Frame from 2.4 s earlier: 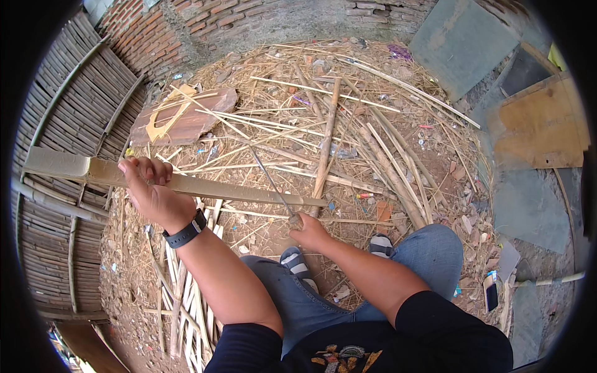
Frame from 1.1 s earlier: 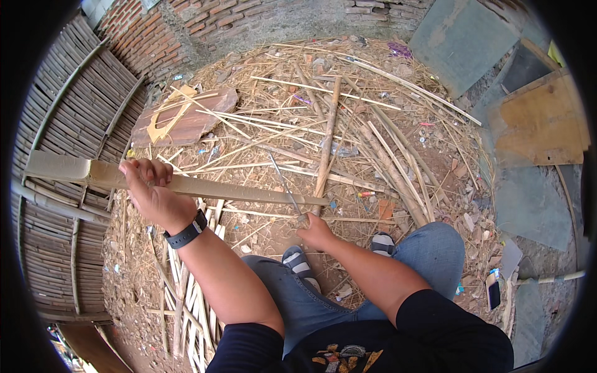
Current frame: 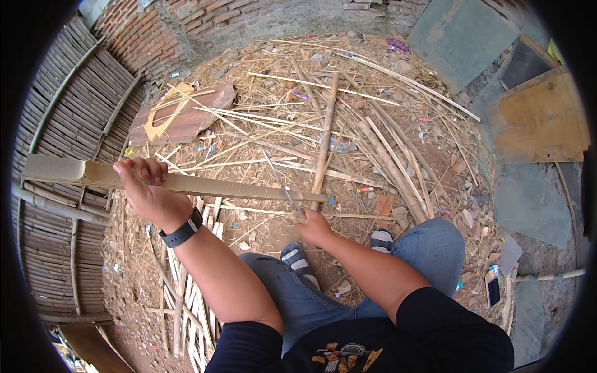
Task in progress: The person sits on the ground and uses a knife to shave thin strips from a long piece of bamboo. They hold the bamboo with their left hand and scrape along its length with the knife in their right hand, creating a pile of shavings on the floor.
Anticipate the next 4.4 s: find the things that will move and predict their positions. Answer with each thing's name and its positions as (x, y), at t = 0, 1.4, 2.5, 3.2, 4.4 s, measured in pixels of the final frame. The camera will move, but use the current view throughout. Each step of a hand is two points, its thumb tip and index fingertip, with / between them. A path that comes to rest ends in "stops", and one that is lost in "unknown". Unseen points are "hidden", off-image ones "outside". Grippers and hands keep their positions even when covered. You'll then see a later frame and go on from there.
long split bamboo slat: (185, 184) (184, 183) (184, 184) (187, 181) (219, 171)
long-bladed knife: (285, 188) (285, 185) (291, 188) (296, 189) (305, 188)
left hand: (116, 164)/(134, 161) (114, 167)/(136, 161) (115, 167)/(135, 160) (120, 162)/(141, 158) (156, 140)/(180, 145)

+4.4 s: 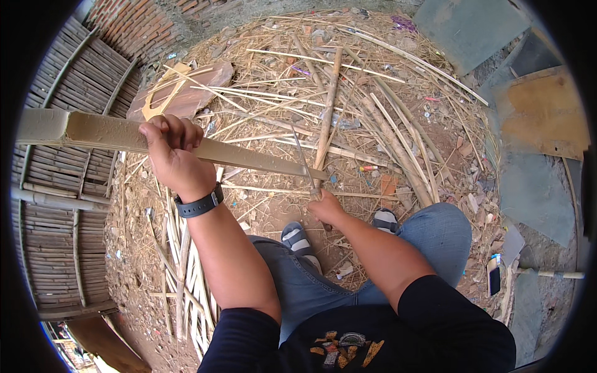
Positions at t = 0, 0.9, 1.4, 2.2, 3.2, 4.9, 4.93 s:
long split bamboo slat: (210, 150) (206, 151) (201, 152) (199, 157) (204, 149) stops
long-bladed knife: (306, 165) (307, 172) (302, 170) (300, 170) (283, 161) (291, 160) (294, 161)
left hand: (141, 122)/(166, 125) (136, 127)/(161, 127) (134, 131)/(156, 131) (136, 134)/(159, 134) (136, 129)/(159, 128) stops

